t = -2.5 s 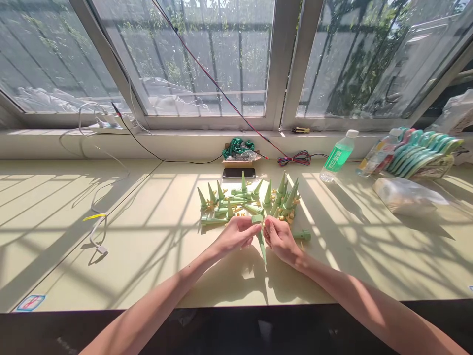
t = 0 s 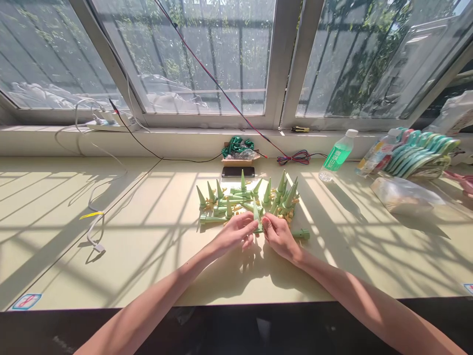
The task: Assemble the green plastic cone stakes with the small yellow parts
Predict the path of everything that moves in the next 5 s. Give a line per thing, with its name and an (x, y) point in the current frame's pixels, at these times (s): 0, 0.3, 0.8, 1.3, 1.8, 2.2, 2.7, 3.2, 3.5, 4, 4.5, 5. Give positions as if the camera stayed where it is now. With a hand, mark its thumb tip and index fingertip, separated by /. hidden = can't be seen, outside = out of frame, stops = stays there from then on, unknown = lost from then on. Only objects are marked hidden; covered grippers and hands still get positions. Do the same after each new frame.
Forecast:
left hand: (261, 222)/(256, 228) (264, 225)/(256, 228) (263, 230)/(259, 227) (260, 230)/(266, 221) (259, 224)/(264, 224) (255, 220)/(263, 219) (255, 220)/(258, 228) (259, 220)/(257, 230) (259, 220)/(252, 234) (260, 224)/(257, 240) stops
right hand: (263, 218)/(270, 232) (263, 217)/(270, 232) (263, 216)/(270, 232) (263, 214)/(272, 234) (264, 212)/(272, 231) (261, 216)/(269, 232) (261, 220)/(269, 233) (261, 222)/(270, 236) (260, 225)/(271, 237) (258, 231)/(271, 240) (257, 231)/(270, 240) (254, 230)/(269, 238)

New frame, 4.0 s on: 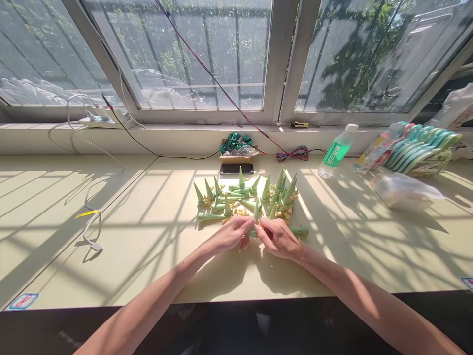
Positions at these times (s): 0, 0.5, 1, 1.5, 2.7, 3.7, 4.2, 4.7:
left hand: (258, 221)/(255, 237) (259, 220)/(256, 237) (260, 218)/(256, 235) (261, 218)/(260, 226) (261, 219)/(259, 230) (256, 217)/(253, 215) (255, 221)/(251, 223) (257, 224)/(256, 216)
right hand: (256, 228)/(269, 237) (255, 228)/(268, 237) (252, 227)/(267, 236) (252, 228)/(268, 237) (252, 232)/(262, 244) (255, 224)/(270, 236) (261, 214)/(273, 229) (259, 215)/(272, 228)

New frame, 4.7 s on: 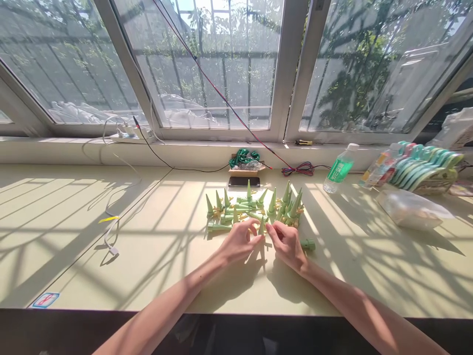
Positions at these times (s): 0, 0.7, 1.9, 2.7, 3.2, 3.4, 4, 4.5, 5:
small yellow plastic part: hidden hidden hidden (246, 215) (263, 230) (264, 230) (265, 229) (265, 228) (273, 218)
left hand: (266, 235)/(264, 227) (248, 229)/(246, 232) (247, 228)/(248, 232) (248, 218)/(251, 216) (261, 237)/(265, 225) (262, 239)/(269, 229) (264, 235)/(263, 233) (261, 231)/(264, 232) (260, 227)/(259, 218)
right hand: (268, 226)/(280, 240) (270, 226)/(280, 240) (269, 223)/(267, 228) (268, 227)/(265, 227) (268, 232)/(264, 238) (266, 235)/(261, 238) (265, 234)/(262, 239) (269, 229)/(266, 231) (278, 223)/(276, 219)

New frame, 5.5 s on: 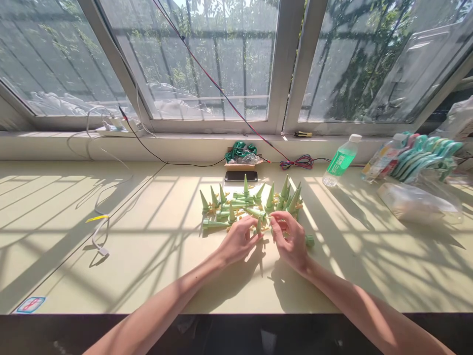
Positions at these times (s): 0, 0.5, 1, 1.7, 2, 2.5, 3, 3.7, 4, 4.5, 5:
green plastic cone stake: (259, 230) (260, 229) (249, 220) stops
small yellow plastic part: (269, 216) (267, 216) (267, 216) (264, 221) (261, 222) stops
left hand: (263, 233)/(259, 236) (267, 235)/(263, 240) (257, 217)/(256, 223) (256, 214)/(256, 220) (257, 215)/(258, 220) (259, 217)/(257, 224) (259, 219)/(260, 219) (261, 222)/(258, 223) stops
right hand: (272, 220)/(270, 218) (271, 221)/(269, 220) (271, 221)/(269, 219) (269, 222)/(267, 223) (267, 224)/(264, 224) (263, 226)/(263, 226) (264, 225)/(263, 225) (263, 228)/(262, 226) stops

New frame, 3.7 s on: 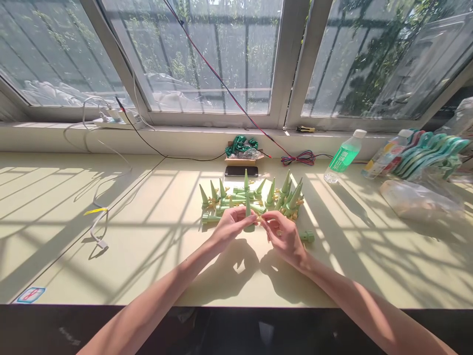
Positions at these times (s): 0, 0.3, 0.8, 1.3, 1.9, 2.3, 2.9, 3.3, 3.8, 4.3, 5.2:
right hand: (262, 223)/(262, 221) (261, 225)/(260, 222) (261, 224)/(260, 222) (261, 224)/(259, 224) (261, 224)/(260, 224) (262, 223)/(261, 227) (260, 226)/(258, 224) (260, 223)/(261, 230) (258, 225)/(257, 225) (260, 223)/(262, 233) (259, 224)/(259, 233)

